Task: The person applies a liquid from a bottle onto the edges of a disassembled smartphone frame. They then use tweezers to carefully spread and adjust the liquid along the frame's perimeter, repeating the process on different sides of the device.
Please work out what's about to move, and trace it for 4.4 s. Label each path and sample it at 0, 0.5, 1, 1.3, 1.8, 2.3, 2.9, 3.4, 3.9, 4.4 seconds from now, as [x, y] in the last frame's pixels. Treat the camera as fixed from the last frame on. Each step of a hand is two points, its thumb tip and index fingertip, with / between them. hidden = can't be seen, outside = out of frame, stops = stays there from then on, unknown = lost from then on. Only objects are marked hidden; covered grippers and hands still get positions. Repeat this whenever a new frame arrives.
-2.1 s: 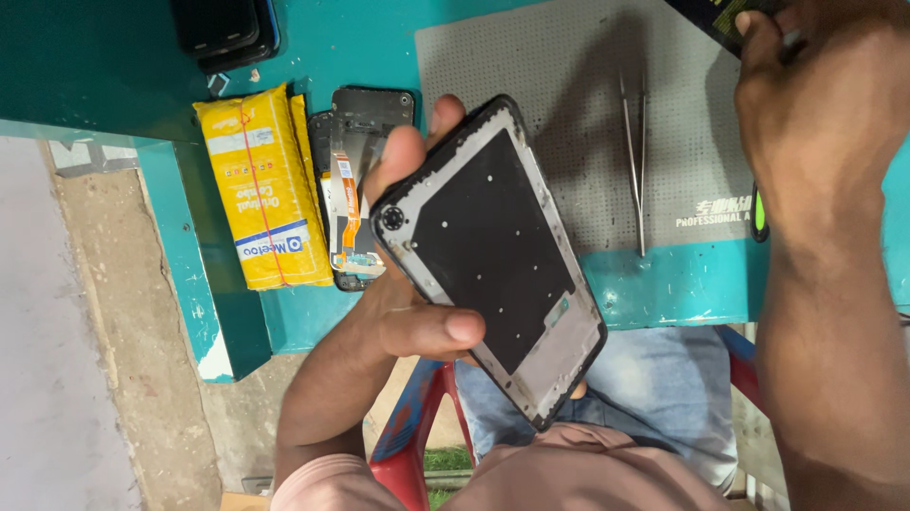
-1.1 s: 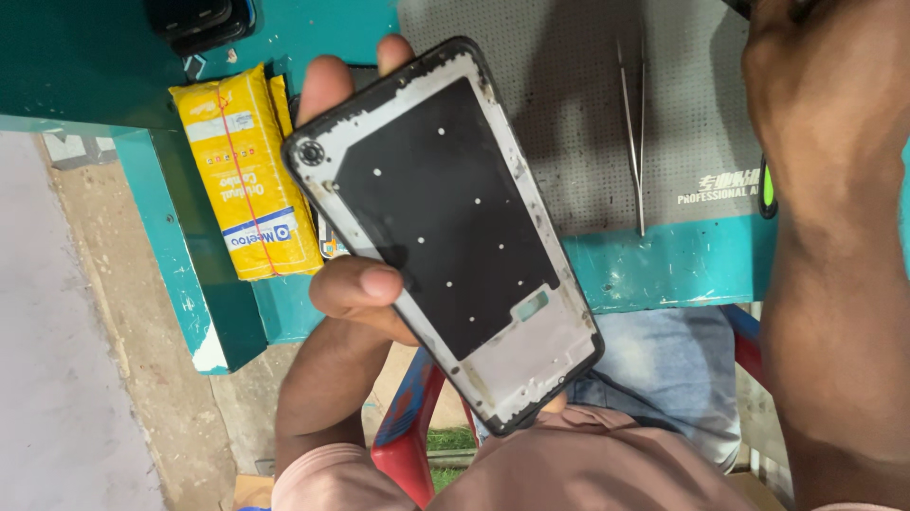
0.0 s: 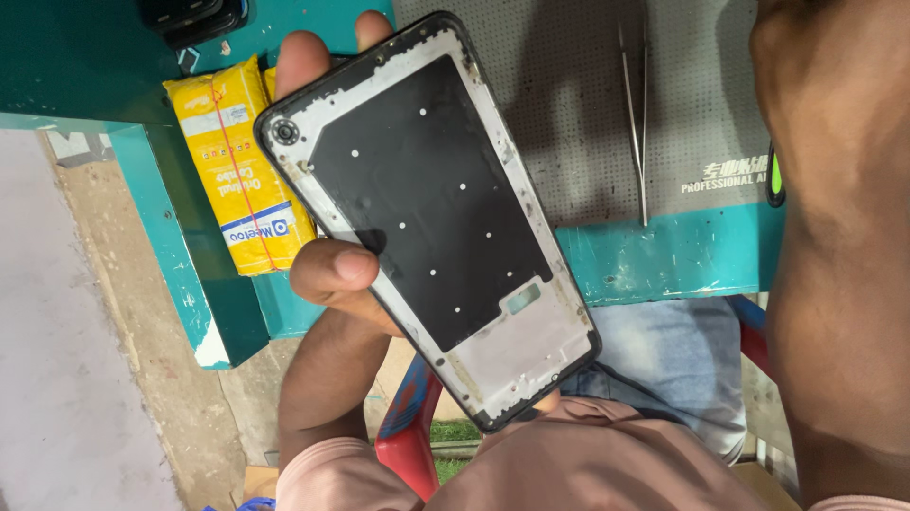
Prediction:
black and silver smartphone frame: [427, 217] [488, 138] [485, 124] [487, 122] [485, 120] [495, 122] [497, 125] [505, 126] [508, 120] [498, 114]
metal tweezers: [636, 122] [636, 122] [628, 129] [716, 74] [619, 88] [606, 100] [601, 104] [597, 109] [616, 128] [624, 146]
left hand: [369, 255]/[338, 82] [527, 291]/[452, 87] [514, 248]/[482, 65] [513, 245]/[477, 64] [509, 249]/[475, 80] [514, 254]/[488, 71] [520, 255]/[492, 74] [516, 252]/[497, 76] [516, 238]/[486, 54] [508, 233]/[469, 46]
right hand: [830, 5]/[816, 36] [776, 54]/[741, 25] [690, 115]/[661, 97] [673, 130]/[705, 95] [567, 138]/[614, 91] [557, 134]/[607, 85] [555, 135]/[598, 99] [562, 135]/[587, 109] [580, 140]/[600, 121] [576, 175]/[606, 154]

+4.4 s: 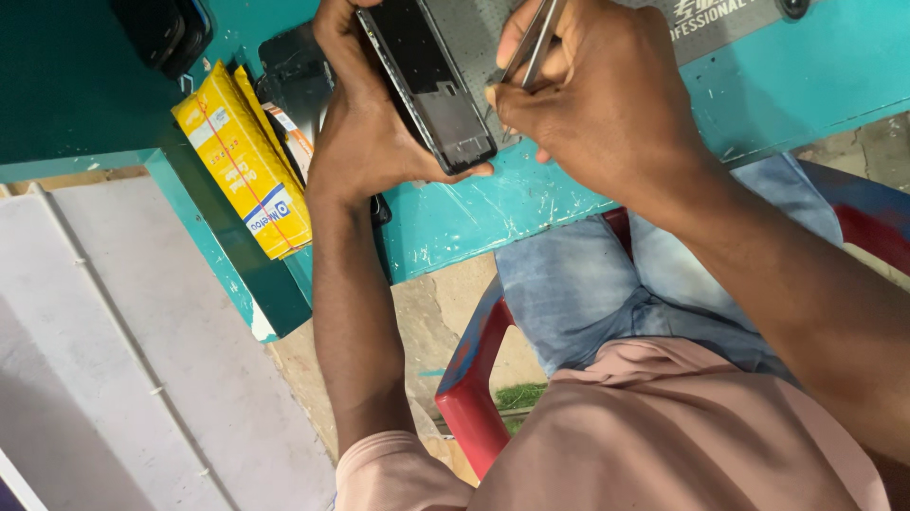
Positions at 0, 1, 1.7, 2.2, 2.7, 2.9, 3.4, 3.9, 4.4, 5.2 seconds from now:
black and silver smartphone frame: [422, 57] [418, 55] [419, 57] [425, 57] [399, 34] [393, 42] [358, 72] [360, 102] [329, 119] [331, 82]
metal tweezers: [535, 40] [543, 55] [543, 59] [545, 58] [628, 17] outside outside stops
green and black toothbrush: [793, 7] [793, 7] [793, 7] [793, 7] [793, 7] [793, 7] [748, 49] [684, 106] [628, 128] outside
left hand: [487, 175]/[359, 2] [485, 175]/[357, 6] [495, 173]/outside [509, 168]/outside [494, 159]/[349, 5] [494, 153]/[343, 24] [341, 121]/[437, 58] [365, 194]/[377, 79] [360, 202]/[205, 65] [436, 160]/[326, 78]
right hand: [497, 92]/[520, 57] [507, 115]/[521, 84] [509, 117]/[515, 94] [515, 116]/[515, 92] [539, 92]/[559, 58] [552, 70]/[586, 7] outside [679, 96]/[651, 56] [682, 124]/[588, 115] [772, 53]/[707, 17]

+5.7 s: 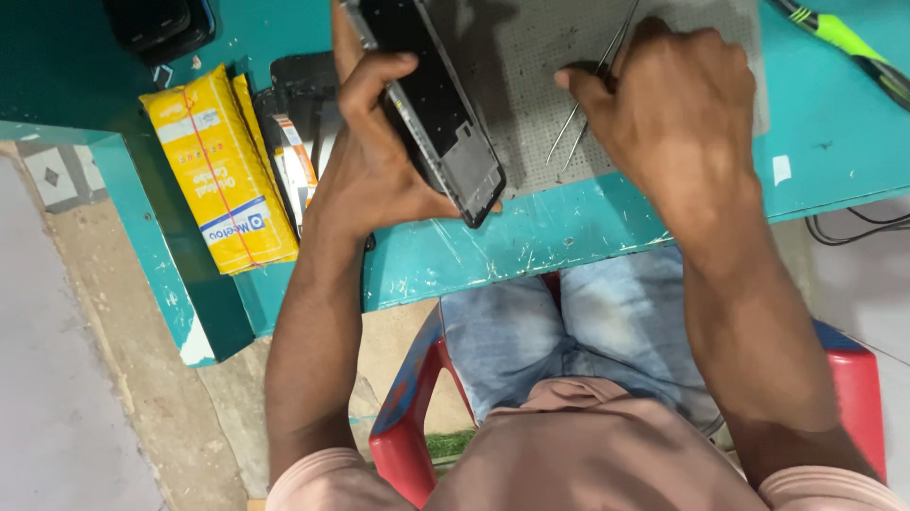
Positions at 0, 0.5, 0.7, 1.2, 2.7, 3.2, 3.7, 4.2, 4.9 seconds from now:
black and silver smartphone frame: [424, 92] [443, 98] [447, 97] [438, 109] [442, 111] [440, 115] [418, 108] [417, 162] [427, 147]
metal tweezers: [594, 85] [564, 41] [545, 52] [517, 72] [548, 76] [539, 70] [540, 58] [565, 38] [556, 42]
left hand: [492, 205]/[393, 60] [486, 207]/[415, 48] [488, 213]/[418, 49] [486, 228]/[422, 63] [487, 234]/[427, 67] [486, 233]/[418, 71] [476, 209]/[391, 79] [407, 210]/[329, 65] [428, 189]/[349, 46]
right hand: [568, 73]/[637, 91] [551, 39]/[555, 32] [523, 75]/[533, 27] [495, 109]/[522, 63] [520, 73]/[508, 94] [508, 83]/[518, 79] [518, 74]/[527, 77] [525, 68]/[552, 37] [530, 75]/[544, 45]

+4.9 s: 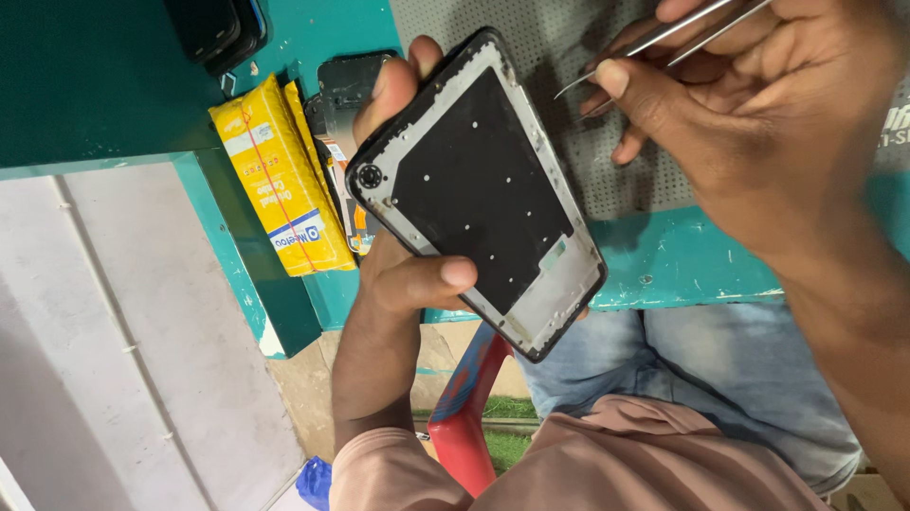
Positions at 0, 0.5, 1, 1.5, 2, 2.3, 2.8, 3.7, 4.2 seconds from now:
black and silver smartphone frame: [478, 194] [463, 189] [467, 188] [486, 156] [501, 139] [516, 138] [515, 130] [523, 119] [535, 107]
metal tweezers: [685, 28] [671, 34] [679, 38] [685, 39] [631, 59] [620, 59] [625, 45] [635, 59] [704, 6]
left hand: [469, 267]/[392, 50] [479, 275]/[391, 58] [485, 287]/[391, 88] [558, 254]/[466, 119] [552, 254]/[486, 92] [560, 253]/[496, 83] [559, 249]/[498, 74] [564, 238]/[499, 53] [568, 238]/[524, 27]
right hand: [638, 74]/[666, 32] [629, 79]/[657, 40] [639, 83]/[663, 44] [637, 80]/[662, 51] [581, 103]/[622, 58] [579, 98]/[614, 55] [573, 97]/[621, 45] [584, 111]/[616, 65] [589, 118]/[620, 67]

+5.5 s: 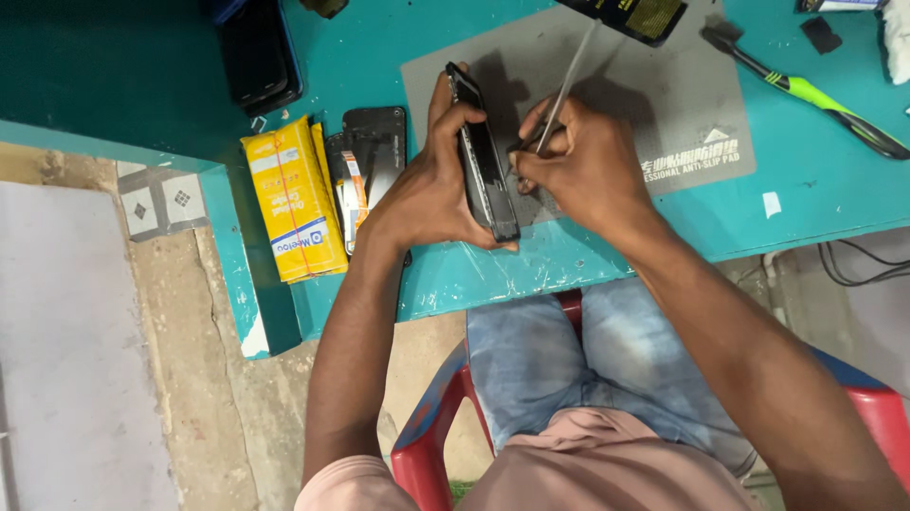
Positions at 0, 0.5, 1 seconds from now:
black and silver smartphone frame: [483, 153] [474, 143] [469, 137]
metal tweezers: [562, 92] [569, 117] [578, 141]
left hand: [509, 254]/[477, 108] [507, 245]/[471, 98] [499, 235]/[458, 96]
right hand: [516, 163]/[528, 137] [520, 179]/[532, 158] [525, 195]/[535, 176]

